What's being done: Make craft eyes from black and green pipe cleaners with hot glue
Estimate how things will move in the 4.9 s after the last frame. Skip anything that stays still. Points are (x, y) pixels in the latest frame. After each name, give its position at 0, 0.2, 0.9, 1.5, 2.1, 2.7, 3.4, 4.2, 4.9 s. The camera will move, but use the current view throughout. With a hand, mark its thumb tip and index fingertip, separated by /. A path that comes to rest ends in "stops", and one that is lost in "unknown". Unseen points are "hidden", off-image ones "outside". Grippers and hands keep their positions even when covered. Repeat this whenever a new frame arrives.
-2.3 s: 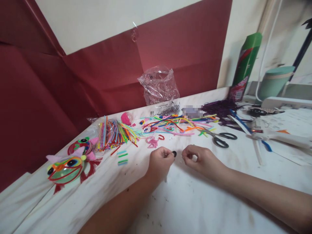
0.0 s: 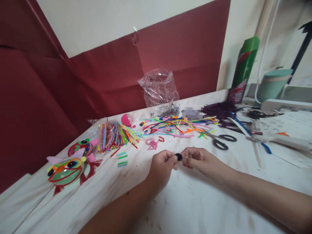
black round craft eye: (179, 157) (180, 158) (171, 151) (175, 155) (178, 157) (180, 160) (180, 159) (174, 155) (175, 153)
left hand: (176, 157)/(176, 161) (178, 158)/(178, 162) (171, 153)/(170, 154) (175, 157)/(174, 159) (176, 160)/(176, 162) (178, 161)/(178, 163) (178, 161)/(178, 163) (174, 156)/(173, 160) (174, 154)/(172, 159)
right hand: (183, 162)/(183, 163) (181, 159)/(184, 163) (199, 146)/(199, 149) (197, 152)/(195, 155) (183, 159)/(183, 163) (180, 160)/(183, 162) (180, 159)/(184, 162) (194, 132)/(194, 136) (265, 135)/(266, 134)

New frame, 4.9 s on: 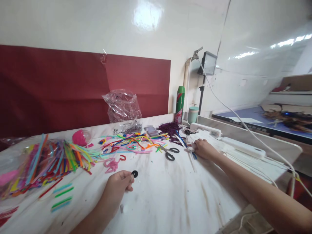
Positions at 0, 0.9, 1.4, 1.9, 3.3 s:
black round craft eye: (135, 174) (124, 167) (128, 171) stops
white hot glue gun: (196, 148) (157, 169) (157, 173) (156, 177) (156, 179)
left hand: (134, 175)/(132, 181) (122, 172)/(123, 174) (126, 175)/(127, 176) stops
right hand: (194, 148)/(194, 147) (157, 183)/(153, 186) unknown

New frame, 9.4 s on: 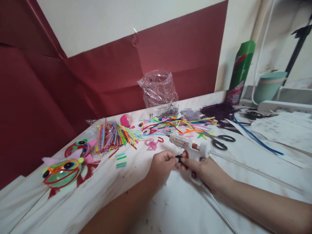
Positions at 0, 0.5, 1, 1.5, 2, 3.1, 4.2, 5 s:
black round craft eye: (178, 159) (179, 158) (178, 159) (178, 160) (178, 160) (161, 143) (170, 152) (177, 153)
white hot glue gun: (193, 148) (194, 148) (192, 149) (192, 149) (192, 149) (250, 145) (242, 142) (242, 142)
left hand: (179, 160)/(178, 163) (176, 158)/(177, 162) (178, 160)/(177, 163) (177, 160)/(177, 164) (176, 158)/(176, 163) (159, 143)/(158, 148) (166, 149)/(166, 155) (161, 149)/(162, 154)
right hand: (180, 157)/(182, 161) (180, 156)/(182, 160) (180, 158)/(181, 161) (179, 158)/(181, 161) (180, 158)/(181, 160) (256, 117)/(252, 125) (170, 155)/(167, 153) (201, 120)/(200, 125)

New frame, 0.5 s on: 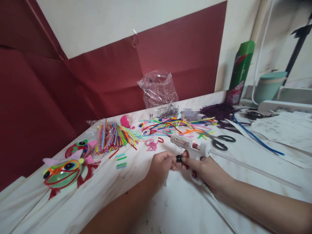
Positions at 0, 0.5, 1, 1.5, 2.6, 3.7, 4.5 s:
black round craft eye: (179, 159) (178, 160) (178, 160) (178, 160) (161, 144) (170, 153) (177, 153)
white hot glue gun: (194, 148) (192, 149) (192, 149) (192, 149) (251, 145) (242, 142) (242, 142)
left hand: (175, 158)/(177, 162) (178, 160)/(177, 163) (177, 160)/(177, 164) (176, 159)/(176, 164) (159, 143)/(158, 148) (166, 149)/(166, 155) (161, 150)/(162, 154)
right hand: (180, 156)/(182, 160) (180, 159)/(181, 161) (179, 158)/(181, 162) (180, 159)/(180, 160) (255, 117)/(252, 125) (170, 155)/(167, 154) (201, 121)/(200, 126)

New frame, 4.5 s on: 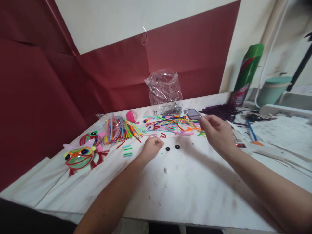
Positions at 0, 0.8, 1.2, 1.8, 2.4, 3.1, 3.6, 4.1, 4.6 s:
left hand: (163, 143)/(164, 147) (156, 154)/(158, 154) (158, 157)/(160, 157) (143, 137)/(144, 140) (159, 150)/(158, 153) (160, 152)/(161, 156) (159, 155)/(157, 154) (158, 153)/(157, 154) (159, 149)/(159, 154)
right hand: (201, 120)/(200, 124) (182, 145)/(181, 148) (180, 148)/(179, 152) (177, 155)/(178, 161) (177, 139)/(176, 139) (160, 154)/(161, 159) (173, 138)/(171, 140) (174, 139)/(173, 140) (167, 140)/(166, 142)

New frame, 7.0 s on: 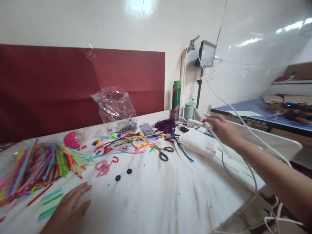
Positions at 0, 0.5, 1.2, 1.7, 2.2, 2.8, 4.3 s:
white hot glue gun: (201, 124) (195, 141) (191, 147) (191, 147) (191, 147) (188, 141) (239, 142)
long blue pipe cleaner: (183, 150) (183, 150) (157, 164) (111, 196) (123, 141) stops
white paper sheet: (197, 144) (197, 144) (197, 144) (197, 144) (197, 144) (197, 144) (198, 157)
right hand: (207, 129)/(203, 123) (199, 146)/(194, 145) (153, 161)/(156, 165) (131, 190)/(136, 196) (132, 139)/(131, 138) (190, 147)/(193, 146) (221, 144)/(221, 144)

